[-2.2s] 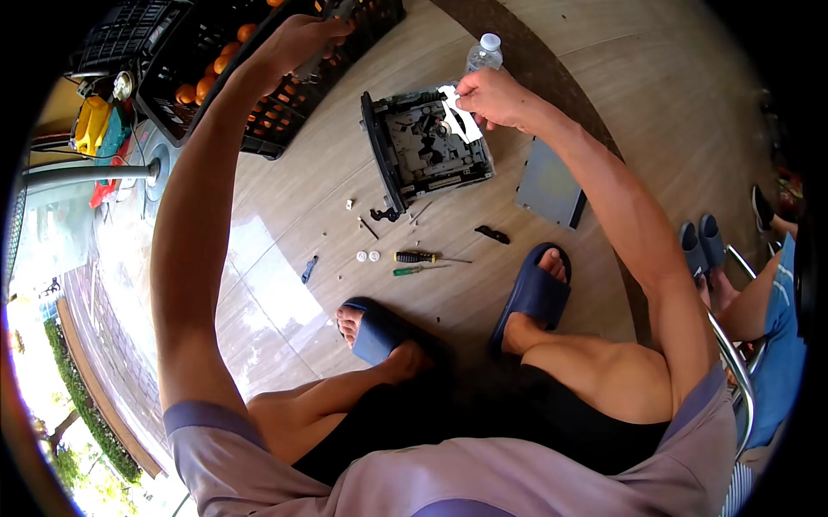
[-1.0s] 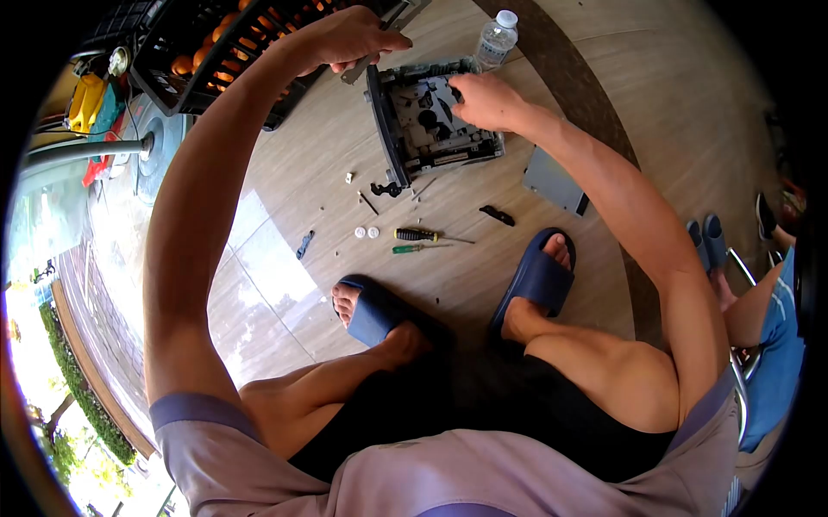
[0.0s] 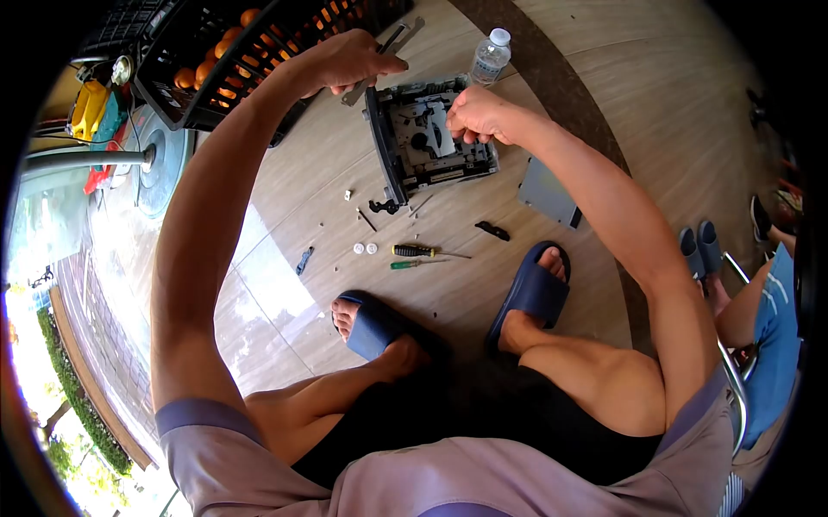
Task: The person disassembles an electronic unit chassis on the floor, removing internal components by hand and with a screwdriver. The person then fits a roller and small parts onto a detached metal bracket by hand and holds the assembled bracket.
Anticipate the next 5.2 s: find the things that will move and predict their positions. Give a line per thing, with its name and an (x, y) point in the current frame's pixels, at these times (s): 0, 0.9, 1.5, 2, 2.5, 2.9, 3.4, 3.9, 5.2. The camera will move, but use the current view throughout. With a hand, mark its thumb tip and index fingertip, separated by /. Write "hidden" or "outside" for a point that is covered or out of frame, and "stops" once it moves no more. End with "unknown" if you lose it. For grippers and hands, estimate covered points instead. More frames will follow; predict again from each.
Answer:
flat metal plate with curved cutout: (439, 131) (447, 104) (447, 104) hidden hidden hidden hidden hidden hidden
long gray metal bracket: (382, 58) (430, 124) (444, 139) (443, 141) (440, 129) stops
black roller on narrow metal rail: (375, 62) (423, 131) (440, 137) (441, 137) (440, 127) (420, 138) stops
left hand: (406, 66)/(369, 79) (452, 131)/(412, 135) (453, 124)/(422, 137) (441, 122)/(426, 133) (427, 117)/(427, 132) (403, 141)/(399, 140) (381, 98)/(367, 91) unknown
right hand: (449, 122)/(451, 124) (496, 76)/(495, 80) (500, 78)/(496, 83) (496, 76)/(492, 80) (503, 83)/(499, 85) (502, 100)/(498, 101) (525, 109)/(522, 107) outside unknown

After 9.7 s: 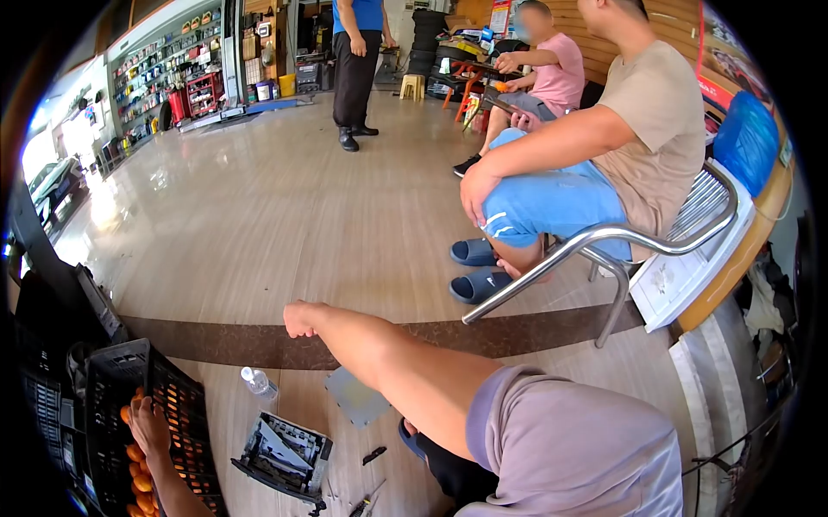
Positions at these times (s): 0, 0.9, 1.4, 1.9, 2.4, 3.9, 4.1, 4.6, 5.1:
left hand: (153, 402)/(146, 396) (250, 454)/(239, 445) (207, 440)/(197, 429) (209, 421)/(203, 418) (224, 420)/(216, 413) (204, 444)/(196, 442) (206, 432)/(198, 430) (209, 419)/(202, 414) (204, 438)/(196, 433)
right hand: (295, 332)/(300, 332) (274, 349)/(274, 351) (276, 342)/(279, 341) (356, 418)/(353, 403) (374, 412)/(364, 387) (373, 515)/(351, 501) (365, 515)/(340, 503) outside/(326, 510) (344, 514)/(319, 504)

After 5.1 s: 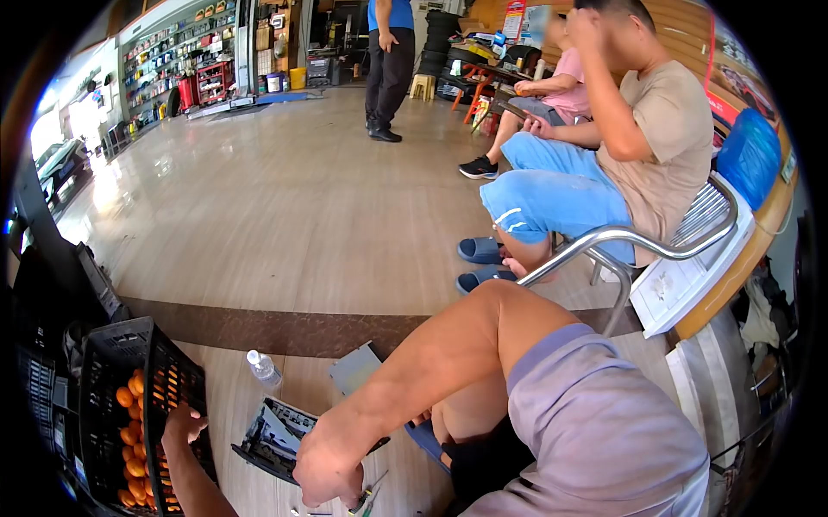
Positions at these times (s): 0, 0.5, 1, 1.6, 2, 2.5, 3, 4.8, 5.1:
left hand: (205, 422)/(196, 417) (215, 429)/(208, 424) (209, 437)/(203, 437) (212, 440)/(203, 435) (197, 441)/(189, 436) (198, 451)/(189, 448) (200, 444)/(191, 442) unknown
right hand: (357, 499)/(330, 490) (344, 489)/(323, 477) (326, 461)/(295, 451) (328, 460)/(307, 447) (327, 420)/(306, 415) (298, 427)/(276, 445) (287, 431)/(282, 435) unknown

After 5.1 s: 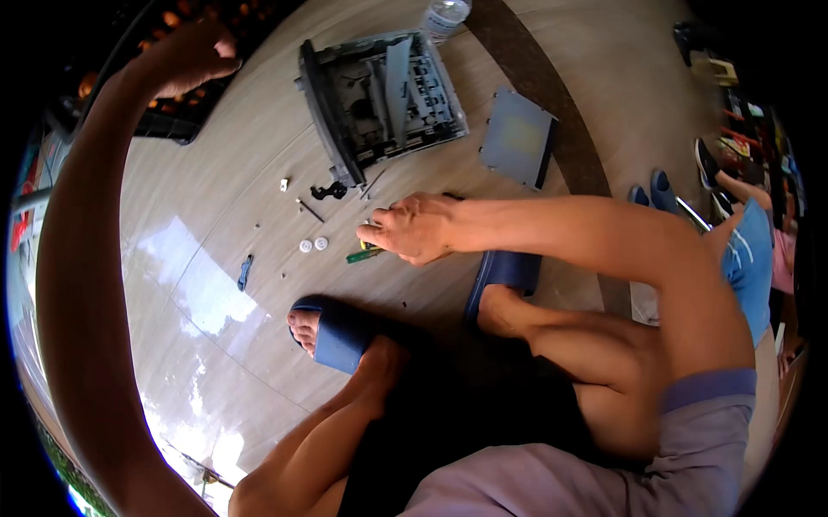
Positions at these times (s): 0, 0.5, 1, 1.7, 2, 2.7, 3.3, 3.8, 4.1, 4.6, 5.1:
long gray metal bracket: (397, 88) (397, 88) (397, 88) (397, 88) (397, 65) (453, 50) (528, 131) (541, 133) (539, 140) (529, 142) (532, 133)
black roller on narrow metal rail: (376, 103) (376, 103) (376, 103) hidden hidden (425, 79) (485, 167) (480, 175) (477, 186) (472, 188) (470, 176)
black and yellow screwdriver: (371, 235) (562, 130) (466, 81) (413, 108) (403, 108) (462, 91) (532, 202) (544, 214) (553, 229) (555, 231) (565, 202)
left hand: (234, 57)/(226, 52) (277, 46)/(266, 47) (304, 129)/(292, 135) (334, 213)/(326, 214) (341, 220)/(332, 213) (334, 191)/(330, 185) (467, 134)/(464, 136) (458, 151)/(459, 146) (469, 162)/(473, 147) (486, 184)/(479, 153) (482, 176)/(477, 144)
right hand: (407, 239)/(380, 223) (558, 138)/(564, 133) (465, 75)/(448, 63) (425, 93)/(375, 97) (403, 87)/(381, 86) (451, 53)/(431, 41) (520, 143)/(506, 129) (529, 162)/(518, 147) (529, 171)/(521, 164) (528, 168)/(525, 159) (541, 140)/(539, 130)

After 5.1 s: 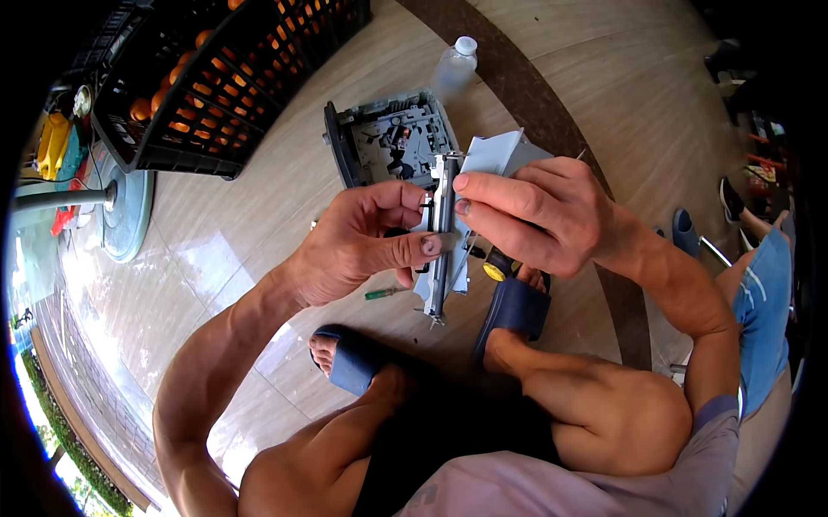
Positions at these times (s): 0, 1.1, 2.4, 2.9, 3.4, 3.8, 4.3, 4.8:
long gray metal bracket: (476, 204) (462, 187) (462, 195) (466, 196) (461, 193) (462, 193) (470, 180) (410, 147)
black roller on narrow metal rail: (440, 238) (439, 216) (436, 214) (444, 218) (444, 223) (439, 223) (418, 217) (377, 214)
black and yellow screwdriver: (502, 262) (495, 187) (497, 187) (498, 189) (492, 200) (493, 198) (498, 162) (414, 125)
left hand: (439, 241)/(445, 211) (435, 213)/(437, 199) (427, 210)/(433, 184) (428, 207)/(431, 190) (435, 210)/(436, 199) (424, 211)/(428, 199) (405, 200)/(409, 197) (358, 198)/(365, 199)
right hand: (494, 207)/(482, 202) (457, 206)/(467, 218) (464, 202)/(483, 212) (475, 204)/(488, 208) (473, 210)/(489, 206) (472, 207)/(488, 202) (477, 178)/(493, 184) (411, 144)/(423, 142)

